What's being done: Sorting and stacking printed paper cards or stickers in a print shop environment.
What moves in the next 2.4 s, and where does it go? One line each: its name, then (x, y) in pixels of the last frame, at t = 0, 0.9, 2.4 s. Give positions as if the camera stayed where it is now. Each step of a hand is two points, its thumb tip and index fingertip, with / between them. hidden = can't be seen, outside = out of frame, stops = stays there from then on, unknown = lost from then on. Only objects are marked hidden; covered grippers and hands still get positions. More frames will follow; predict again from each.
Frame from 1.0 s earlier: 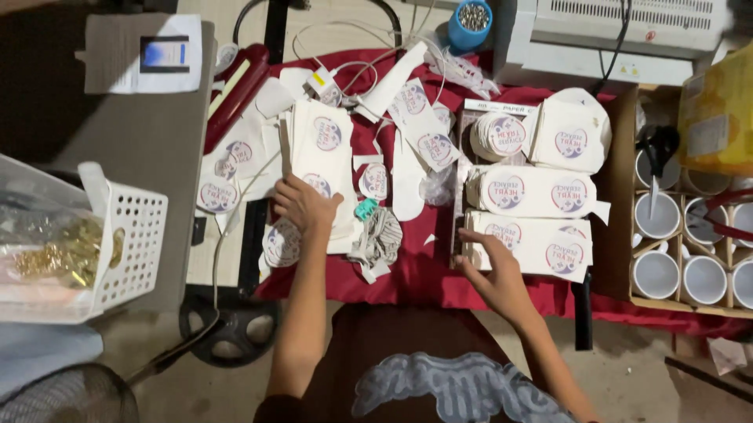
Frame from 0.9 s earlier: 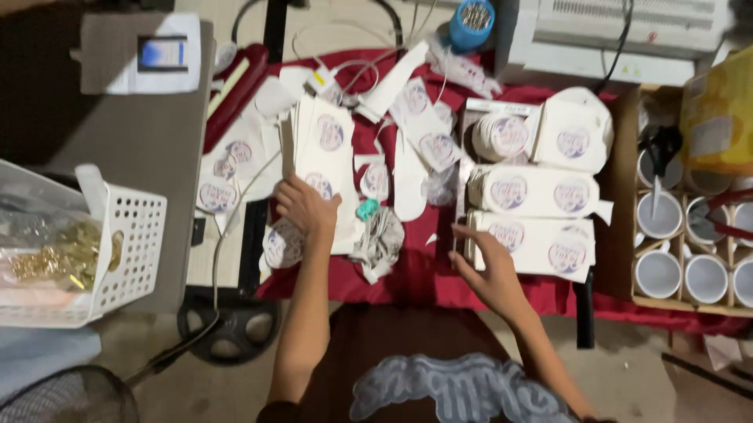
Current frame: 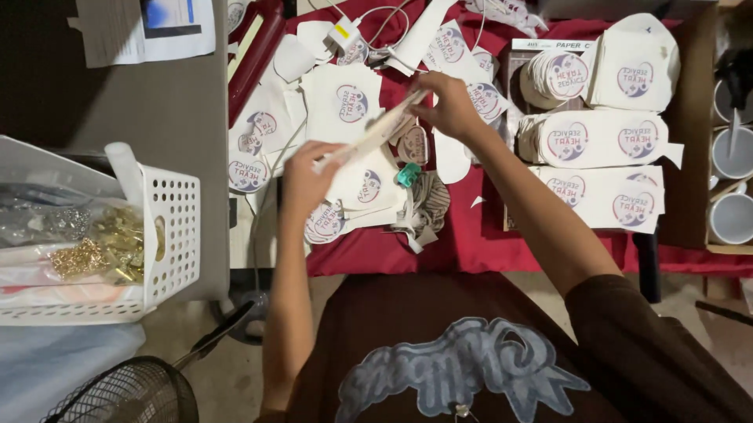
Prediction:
stack of printed white paper strips: (372, 133) (371, 132) (378, 160)
left hand: (338, 162)/(341, 147) (314, 166)/(304, 149) (303, 139)/(294, 132)
right hand: (411, 110)/(409, 92) (418, 137)/(422, 110) (418, 200)/(426, 157)

